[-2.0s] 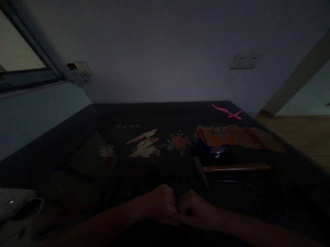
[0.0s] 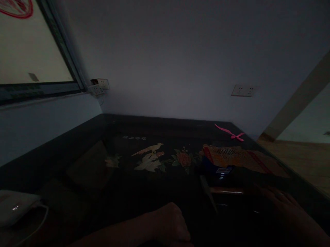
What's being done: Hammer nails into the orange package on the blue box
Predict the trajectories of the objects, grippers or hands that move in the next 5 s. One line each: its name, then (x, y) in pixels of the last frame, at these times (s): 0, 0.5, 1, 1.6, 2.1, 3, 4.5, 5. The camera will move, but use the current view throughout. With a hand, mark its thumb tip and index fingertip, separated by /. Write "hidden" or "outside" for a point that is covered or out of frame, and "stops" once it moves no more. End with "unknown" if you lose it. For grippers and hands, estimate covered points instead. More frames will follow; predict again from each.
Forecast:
wooden-handled hammer: (232, 191) (207, 191) (181, 191) (156, 160) (155, 154) stops
flat orange package: (241, 160) (241, 160) (241, 160) (241, 160) (241, 160) (247, 158) (221, 195) (224, 197)
blue box: (218, 172) (218, 172) (218, 172) (218, 172) (218, 172) (220, 170) (200, 208) (197, 208)
bunch of metal nails: (225, 152) (225, 152) (225, 152) (225, 152) (225, 152) (225, 152) (225, 152) (199, 180)
left hand: outside/(177, 239) outside/(177, 238) outside outside (208, 208)/(204, 197) (222, 170)/(213, 149) (193, 182)/(194, 185) (194, 180)/(193, 184)

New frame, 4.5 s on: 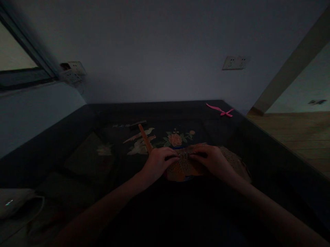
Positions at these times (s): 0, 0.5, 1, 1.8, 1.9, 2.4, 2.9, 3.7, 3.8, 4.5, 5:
bunch of metal nails: (184, 156) (185, 157) (120, 175) (106, 186) (106, 186) (106, 186) (106, 186) hidden hidden (108, 186) (104, 186)
left hand: (178, 157)/(179, 160) (179, 156)/(178, 159) (122, 172)/(126, 170) (102, 185)/(113, 178) (102, 185)/(112, 179) (165, 164)/(169, 159) (184, 158)/(184, 159) (144, 155)/(144, 158) (129, 163)/(127, 165) (104, 187)/(103, 185) (108, 182)/(106, 180)
right hand: (191, 154)/(188, 157) (193, 150)/(192, 153) (151, 216)/(148, 220) (126, 205)/(120, 199) (137, 219)/(132, 214) (194, 156)/(188, 152) (186, 155)/(184, 158) (174, 191)/(173, 198) (156, 221)/(154, 226) (131, 181)/(131, 177) (113, 181)/(114, 174)

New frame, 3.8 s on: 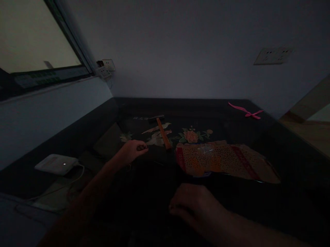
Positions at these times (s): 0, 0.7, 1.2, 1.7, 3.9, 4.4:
flat orange package: (225, 160) (225, 160) (225, 160) (225, 160) hidden (147, 126)
blue box: (199, 175) hidden hidden hidden hidden (139, 140)
left hand: (149, 150)/(147, 153) (127, 167)/(126, 166) (130, 164)/(128, 162) (132, 164)/(128, 163) unknown
right hand: (172, 202)/(171, 206) (148, 167)/(149, 163) (134, 164)/(135, 158) (136, 169)/(135, 165) (198, 206)/(185, 205) (199, 204)/(186, 204)

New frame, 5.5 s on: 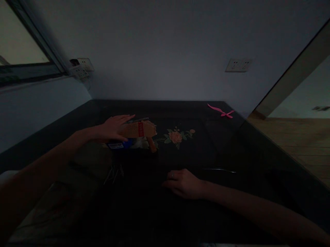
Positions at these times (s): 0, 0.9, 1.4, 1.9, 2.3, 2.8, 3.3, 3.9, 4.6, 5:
left hand: (130, 139)/(134, 118) (180, 190)/(170, 194) (183, 192)/(174, 202) (184, 191)/(176, 204) (184, 191)/(176, 204) (180, 184)/(175, 206) (183, 196)/(176, 206) (179, 200)/(174, 202) (179, 199)/(175, 203) (180, 199)/(175, 205)
right hand: (171, 188)/(163, 187) (175, 171)/(179, 185) (173, 176)/(181, 188) (172, 176)/(179, 188) (172, 178)/(179, 190) (171, 180)/(175, 193) (172, 181)/(178, 193) stops

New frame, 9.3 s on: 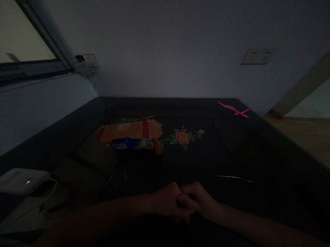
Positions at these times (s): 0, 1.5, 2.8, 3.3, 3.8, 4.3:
wooden-handled hammer: (156, 144) (156, 144) (196, 147) (229, 162) (233, 165) (233, 167)
flat orange package: (129, 131) (132, 130) (142, 129) (187, 139) stops
blue box: (124, 144) (123, 144) (133, 144) (171, 153) stops
bunch of metal nails: (117, 176) (117, 176) (117, 176) (117, 176) (117, 176) (123, 173)
left hand: (190, 214)/(183, 221) (127, 144)/(130, 122) (139, 142)/(140, 121) (180, 154)/(181, 129) (139, 143)/(140, 134) (130, 176)/(140, 161)
right hand: (179, 196)/(187, 207) (171, 192)/(178, 205) (192, 149)/(193, 143) (221, 160)/(222, 155) (226, 165)/(225, 157) (223, 166)/(223, 156)

